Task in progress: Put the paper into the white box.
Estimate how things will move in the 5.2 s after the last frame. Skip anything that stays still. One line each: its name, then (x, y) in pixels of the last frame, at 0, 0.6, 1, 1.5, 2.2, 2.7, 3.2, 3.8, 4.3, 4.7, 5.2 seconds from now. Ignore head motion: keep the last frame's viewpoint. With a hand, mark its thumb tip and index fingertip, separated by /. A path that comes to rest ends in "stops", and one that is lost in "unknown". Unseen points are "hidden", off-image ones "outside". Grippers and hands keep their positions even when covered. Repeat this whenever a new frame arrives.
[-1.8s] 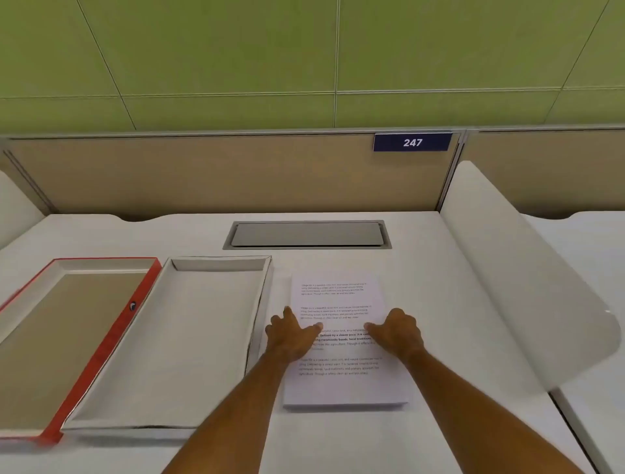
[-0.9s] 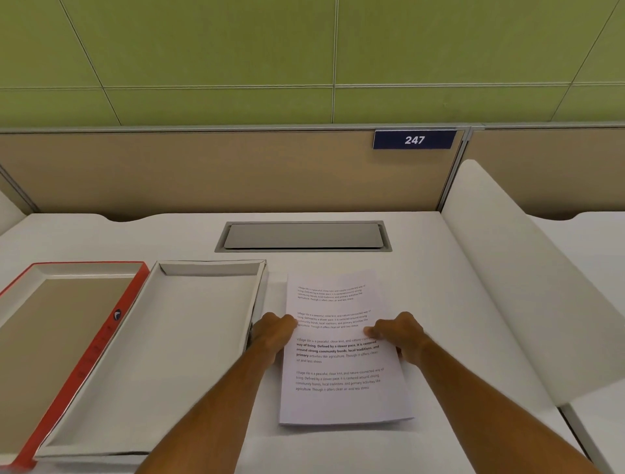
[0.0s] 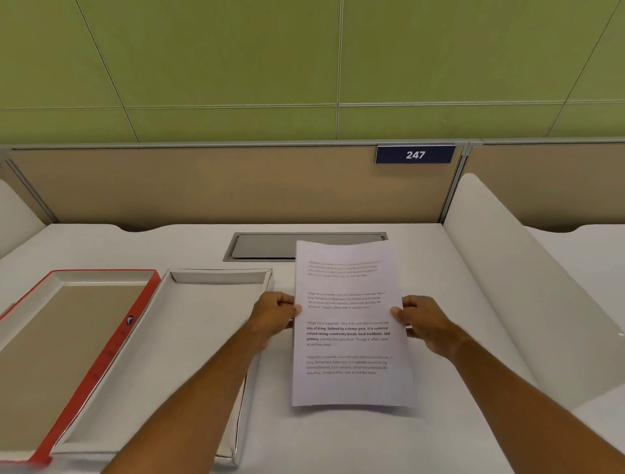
stack of printed paper: (350, 321) (354, 293) (352, 293) (352, 296) (242, 290) (198, 330) (197, 345) (202, 349) (202, 349) (199, 349) (192, 347)
left hand: (298, 310)/(299, 308) (296, 287)/(293, 273) (297, 278)/(292, 269) (297, 287)/(291, 281) (176, 269)/(176, 274) (144, 312)/(142, 313) (154, 323)/(146, 319) (154, 325)/(155, 322) (162, 283)/(162, 304) (156, 277)/(166, 303) (143, 417)/(142, 341)
right hand: (393, 312)/(390, 313) (403, 294)/(399, 280) (403, 286)/(399, 274) (402, 290)/(399, 281) (290, 264)/(290, 267) (235, 313)/(238, 314) (232, 319)/(238, 318) (235, 322)/(245, 318) (228, 304)/(238, 311) (231, 303)/(234, 312) (186, 411)/(227, 339)

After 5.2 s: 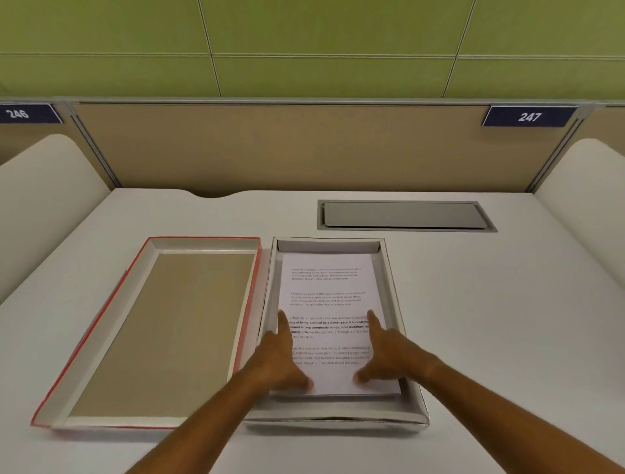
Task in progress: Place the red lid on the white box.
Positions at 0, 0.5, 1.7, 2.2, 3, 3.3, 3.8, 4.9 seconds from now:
red box lid: (179, 323) (179, 323) (179, 323) (179, 323) (176, 325) (166, 327) (169, 292) (319, 301)
left hand: (316, 385)/(283, 310) (295, 383)/(286, 319) (300, 348)/(261, 283) (271, 373)/(227, 304) (242, 349)/(233, 348) (216, 336)/(218, 343) (69, 221)/(87, 221) (238, 305)/(240, 313)
right hand: (353, 379)/(368, 309) (365, 395)/(367, 321) (304, 342)/(340, 276) (273, 374)/(309, 293) (241, 366)/(298, 301) (235, 353)/(294, 291) (237, 303)/(240, 305) (392, 301)/(389, 302)

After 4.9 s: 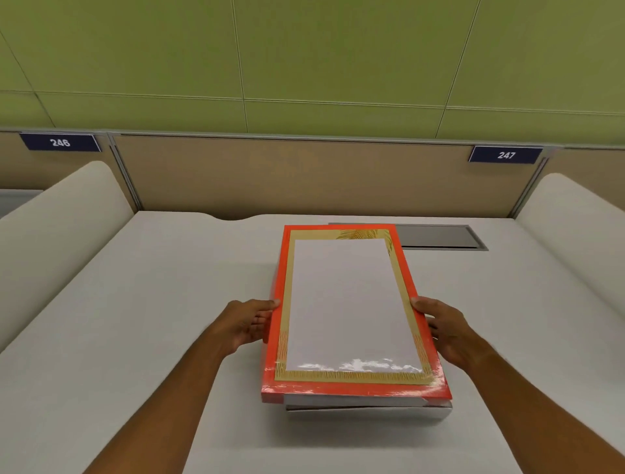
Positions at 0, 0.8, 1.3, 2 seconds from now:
red box lid: (348, 304) (360, 321) stops
left hand: (282, 305)/(280, 315) (297, 322)/(291, 333) (296, 316)/(290, 318) (310, 302)/(293, 293)
right hand: (414, 301)/(409, 304) (417, 315)/(415, 323) (411, 311)/(415, 314) (402, 295)/(418, 291)

